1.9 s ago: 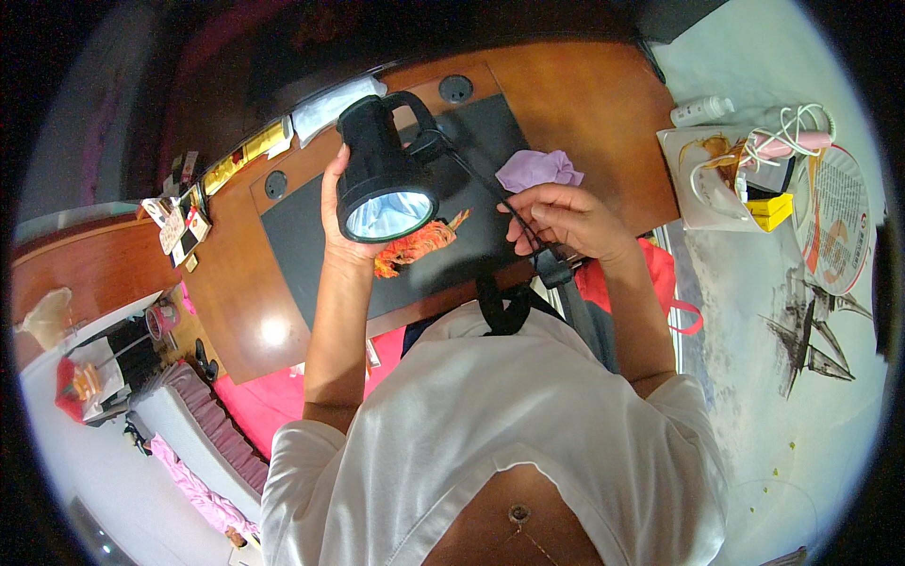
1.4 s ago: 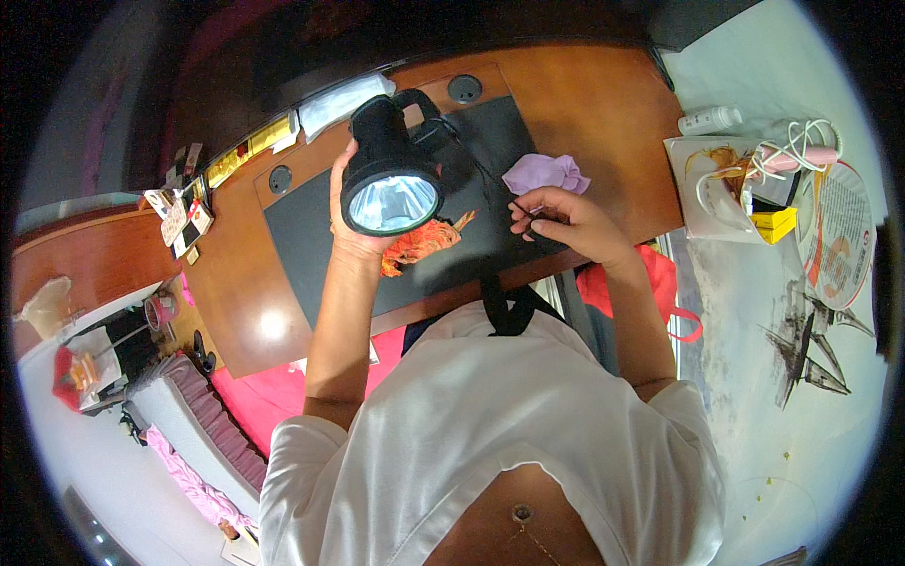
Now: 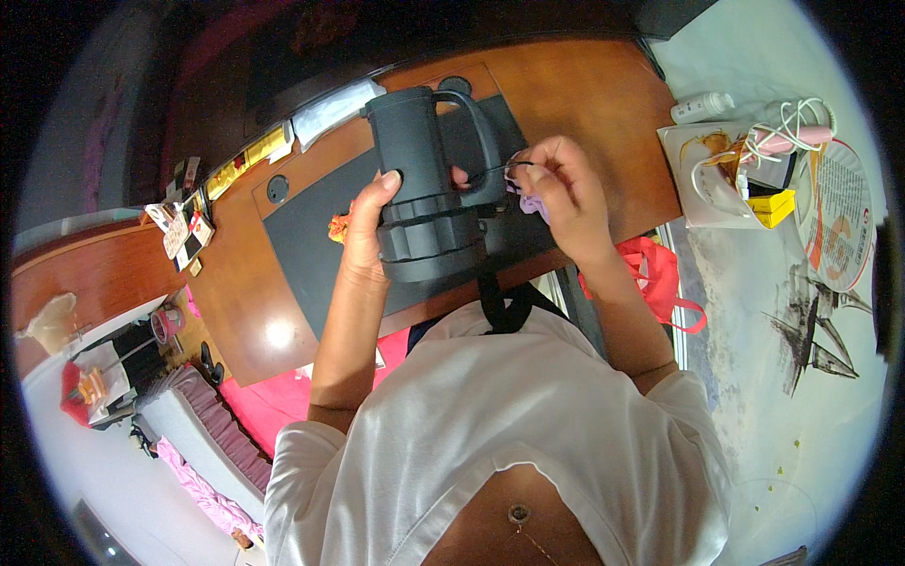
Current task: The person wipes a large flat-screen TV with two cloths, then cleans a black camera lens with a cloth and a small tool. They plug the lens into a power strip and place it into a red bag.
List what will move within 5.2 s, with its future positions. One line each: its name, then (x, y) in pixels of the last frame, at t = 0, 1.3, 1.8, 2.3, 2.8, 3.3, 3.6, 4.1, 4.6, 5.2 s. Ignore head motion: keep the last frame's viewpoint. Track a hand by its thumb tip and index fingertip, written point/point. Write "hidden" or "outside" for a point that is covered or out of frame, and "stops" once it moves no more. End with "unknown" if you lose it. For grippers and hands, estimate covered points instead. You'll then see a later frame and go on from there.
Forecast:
black handheld flashlight: (421, 184) (349, 187) (378, 193) (319, 235) (245, 258) (256, 315) (287, 310) (297, 334) (315, 322) (300, 329)
black charging cable with adapter: (509, 166) (595, 135) (452, 228) (451, 186) (605, 194) (490, 273) (412, 221) (355, 284) (393, 312) (360, 282)
left hand: (391, 174)/(440, 157) (299, 186)/(353, 141) (305, 189)/(386, 151) (253, 238)/(316, 188) (193, 266)/(237, 212) (215, 325)/(235, 280) (240, 321)/(276, 264) (261, 343)/(301, 287) (283, 333)/(317, 297) (263, 331)/(302, 290)
right hand: (524, 175)/(530, 171) (646, 165)/(617, 130) (499, 220)/(479, 189) (460, 191)/(454, 175) (651, 207)/(649, 202) (484, 228)/(461, 200) (429, 249)/(417, 240) (338, 266)/(319, 241) (364, 282)/(350, 274) (373, 305)/(352, 283)

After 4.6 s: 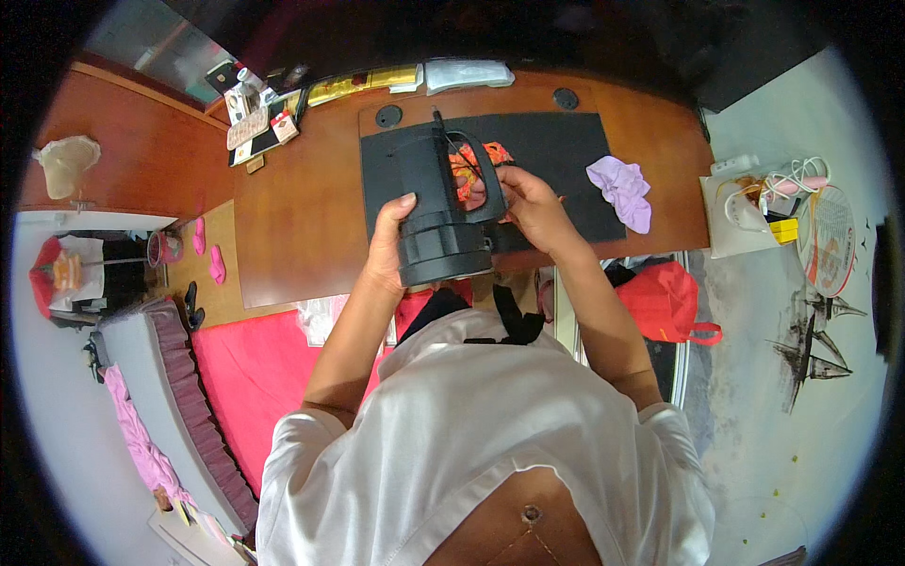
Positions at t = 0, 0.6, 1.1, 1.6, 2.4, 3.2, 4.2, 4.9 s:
black handheld flashlight: (438, 204) (426, 200) (435, 206) (456, 201) (430, 205) (436, 212) (461, 212) (460, 210)
black charging cable with adapter: (506, 226) (496, 184) (544, 156) (531, 182) (510, 191) (523, 181) (514, 199) (498, 219)
left hand: (409, 195)/(441, 188) (391, 182)/(442, 168) (445, 245)/(442, 186) (453, 240)/(439, 177) (416, 183)/(434, 185) (407, 200)/(432, 186) (452, 196)/(455, 181) (464, 193)/(448, 177)
right hand: (492, 189)/(479, 180) (501, 207)/(484, 185) (545, 191)/(529, 171) (537, 199)/(529, 186) (520, 206)/(514, 199) (532, 192)/(517, 192) (503, 231)/(509, 201) (507, 224)/(508, 200)

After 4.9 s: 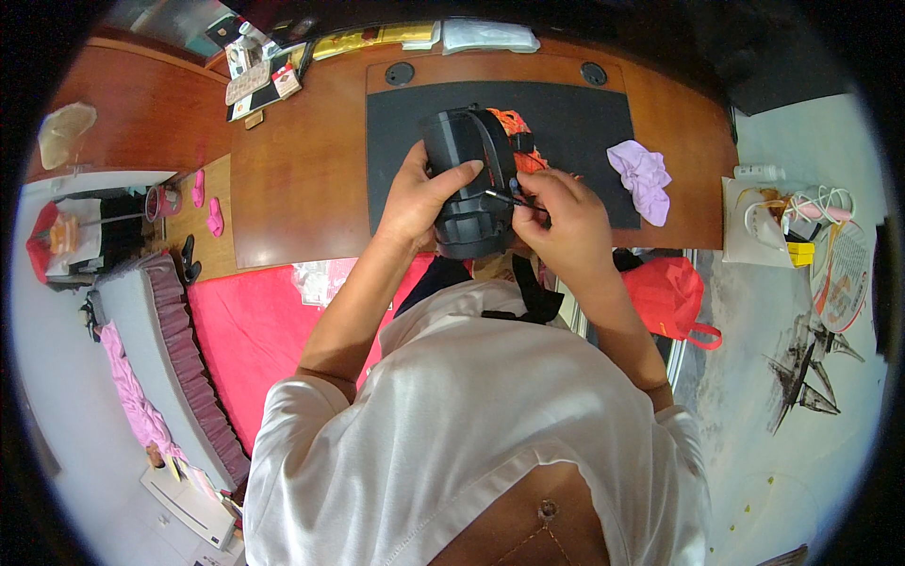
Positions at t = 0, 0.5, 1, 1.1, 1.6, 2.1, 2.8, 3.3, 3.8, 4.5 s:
black handheld flashlight: (470, 184) (469, 191) (468, 198) (471, 202) (468, 204) (469, 203) (458, 197) (467, 205) (486, 210) (489, 216)
black charging cable with adapter: (512, 200) (502, 211) (504, 222) (507, 223) (515, 210) (507, 203) (533, 193) (534, 192) (498, 208) (489, 213)
left hand: (476, 167)/(459, 146) (474, 171)/(464, 158) (474, 178)/(459, 162) (474, 181)/(462, 167) (475, 183)/(460, 165) (474, 182)/(462, 167) (434, 153)/(486, 155) (441, 176)/(497, 182) (478, 194)/(496, 183) (491, 212)/(506, 199)
right hand: (521, 206)/(525, 180) (518, 220)/(516, 188) (521, 217)/(519, 196) (521, 216)/(519, 196) (518, 222)/(520, 196) (518, 211)/(519, 191) (545, 209)/(540, 193) (541, 209)/(538, 192) (501, 222)/(500, 196) (484, 226)/(490, 209)

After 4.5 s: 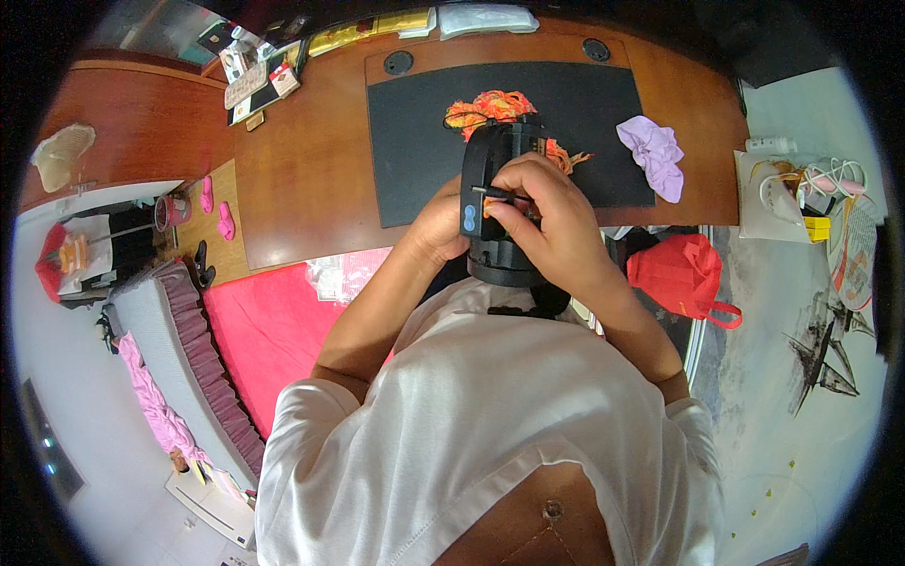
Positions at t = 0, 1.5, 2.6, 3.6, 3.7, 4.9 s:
black charging cable with adapter: (499, 194) (506, 175) (529, 166) (519, 216) (519, 215) (580, 164)
left hand: (502, 194)/(517, 181) (443, 147)/(496, 150) (477, 149)/(503, 151) (471, 126)/(514, 140) (469, 127)/(513, 139) (371, 184)/(512, 152)
right hand: (495, 208)/(501, 190) (509, 185)/(521, 170) (532, 177)/(542, 165) (524, 227)/(532, 212) (523, 227)/(532, 212) (585, 179)/(585, 163)

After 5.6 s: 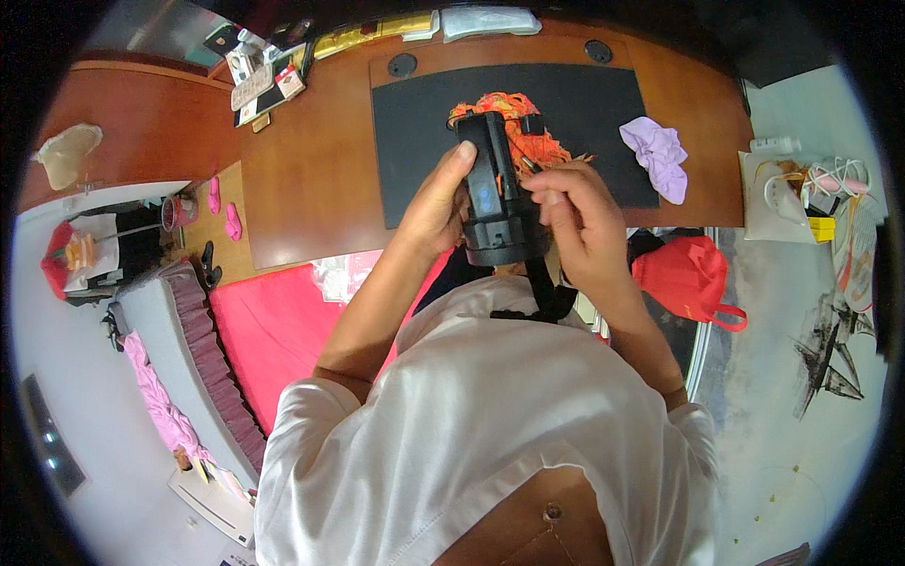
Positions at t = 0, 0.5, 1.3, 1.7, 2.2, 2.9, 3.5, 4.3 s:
black handheld flashlight: (495, 191) (487, 186) (480, 189) (485, 190) (489, 188) (484, 184) (484, 176) (492, 181)
black charging cable with adapter: (536, 170) (531, 163) (541, 168) (545, 170) (546, 169) (548, 164) (552, 168) (558, 158)
left hand: (463, 143)/(493, 150) (492, 167)/(459, 143) (504, 167)/(458, 143) (506, 165)/(465, 140) (507, 165)/(467, 141) (503, 161)/(461, 137) (507, 166)/(443, 118) (510, 155)/(471, 133)
right hand: (546, 200)/(538, 183) (518, 203)/(530, 180) (538, 201)/(539, 182) (547, 193)/(551, 185) (549, 195)/(551, 184) (542, 191)/(549, 179) (544, 190)/(551, 185) (551, 184)/(554, 171)

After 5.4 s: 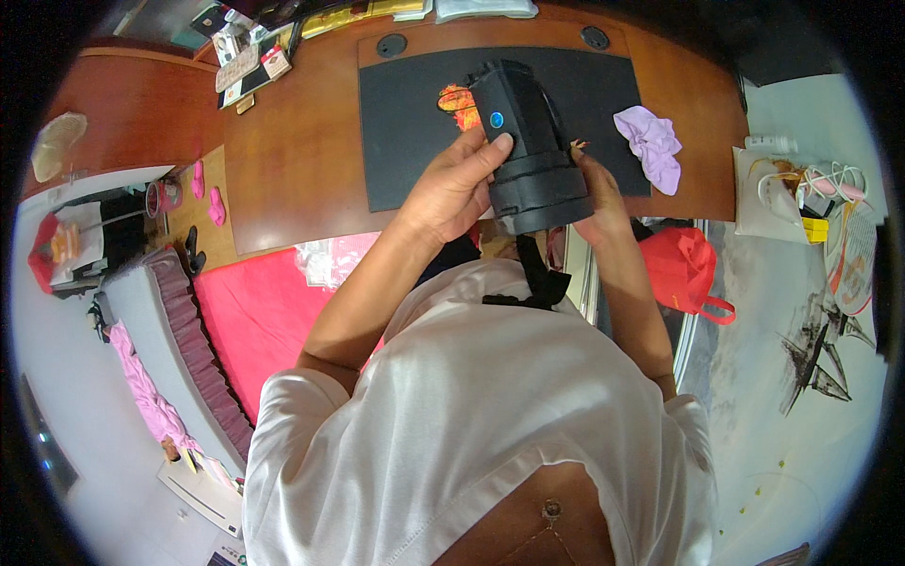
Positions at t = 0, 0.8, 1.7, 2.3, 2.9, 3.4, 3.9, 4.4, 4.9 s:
black handheld flashlight: (527, 149) (521, 166) (498, 153) (499, 165) (470, 168) (468, 172) (454, 164) (469, 161) (471, 162)
black charging cable with adapter: (460, 102) (563, 145) (542, 164) (527, 179) (563, 146) (557, 147) (550, 159) (536, 167) (537, 170)
left hand: (508, 136)/(517, 123) (531, 180)/(528, 130) (513, 192)/(497, 133) (503, 205)/(491, 136) (481, 191)/(475, 137) (436, 149)/(472, 111) (396, 112)/(460, 111) (424, 117)/(474, 116) (426, 111)/(481, 120)
right hand: (578, 153)/(562, 147) (567, 157)/(565, 146) (555, 173)/(552, 154) (539, 191)/(539, 173) (568, 159)/(570, 145) (565, 160)/(566, 145) (550, 172)/(556, 156) (541, 176)/(549, 165) (542, 181)/(541, 162)

